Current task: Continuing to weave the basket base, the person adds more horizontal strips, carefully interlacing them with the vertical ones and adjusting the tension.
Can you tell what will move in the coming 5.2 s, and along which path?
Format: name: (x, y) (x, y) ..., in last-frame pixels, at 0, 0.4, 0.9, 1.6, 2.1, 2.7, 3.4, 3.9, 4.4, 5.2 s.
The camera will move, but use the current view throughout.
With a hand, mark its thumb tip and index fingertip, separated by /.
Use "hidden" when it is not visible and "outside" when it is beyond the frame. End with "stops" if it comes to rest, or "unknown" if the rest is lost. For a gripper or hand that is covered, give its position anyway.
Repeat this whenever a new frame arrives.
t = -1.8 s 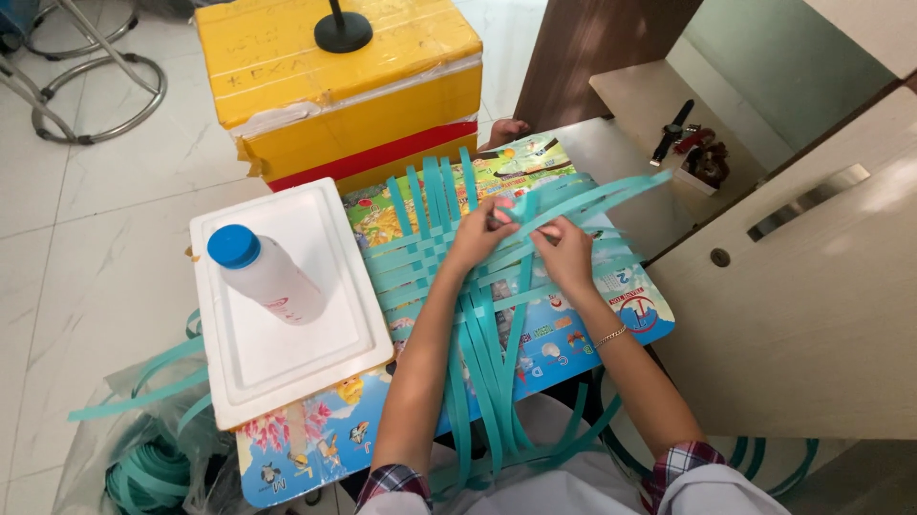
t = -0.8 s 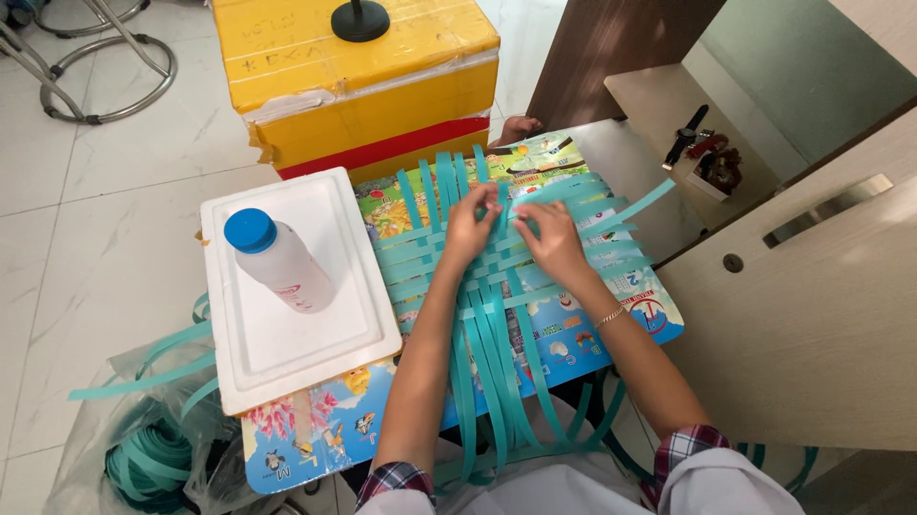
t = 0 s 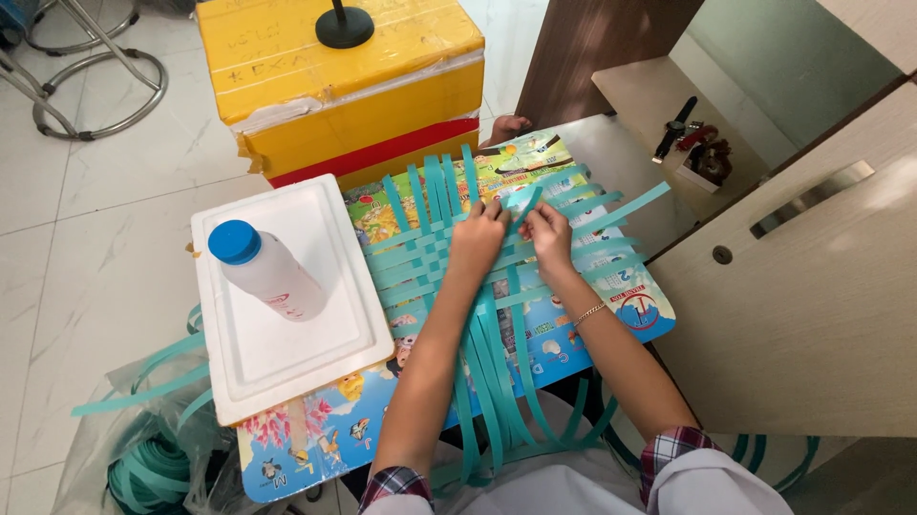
teal plastic weaving strip: (517, 322) (520, 323) (523, 322) (542, 318) (540, 314) (532, 310) (540, 314) (534, 314) (551, 345) (529, 323)
teal plastic weaving strip: (527, 197) (525, 195) (544, 187) (502, 207) (510, 198) stops
left hand: (502, 217)/(503, 217) (507, 221)/(511, 216) (494, 204)/(495, 199) (479, 202)/(475, 194) (495, 203)/(494, 194) (475, 202)/(476, 203) (568, 412)/(583, 410) (581, 380)/(577, 371) (542, 329)/(546, 322) (485, 304)/(508, 285)
right hand: (528, 217)/(524, 222) (529, 217)/(522, 219) (514, 225)/(509, 227) (506, 187)/(503, 190) (491, 174)/(487, 176) (505, 189)/(490, 189) (516, 196)/(498, 202) (512, 176)/(509, 179) (522, 200)/(515, 195) (537, 196)/(538, 180)

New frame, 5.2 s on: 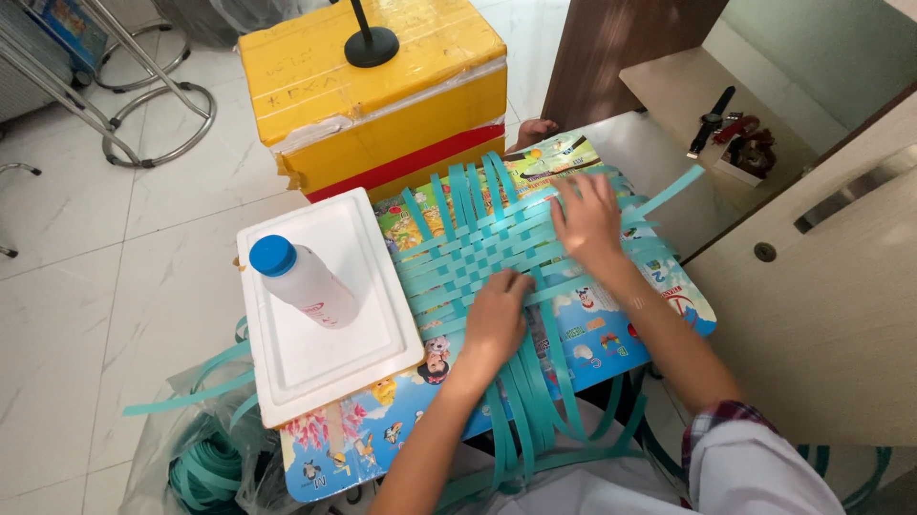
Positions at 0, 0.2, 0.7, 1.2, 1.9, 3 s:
teal plastic weaving strip: (550, 326) (546, 326) (545, 322) (541, 317) (537, 315) (530, 288)
left hand: (505, 308)/(528, 289) (490, 283)/(497, 249) (491, 249)/(486, 217) (507, 242)/(502, 214) stops
right hand: (554, 200)/(555, 184) (545, 303)/(561, 301) (532, 293)/(532, 302) (541, 297)/(543, 309) (523, 281)/(520, 238) (523, 264)/(520, 240)

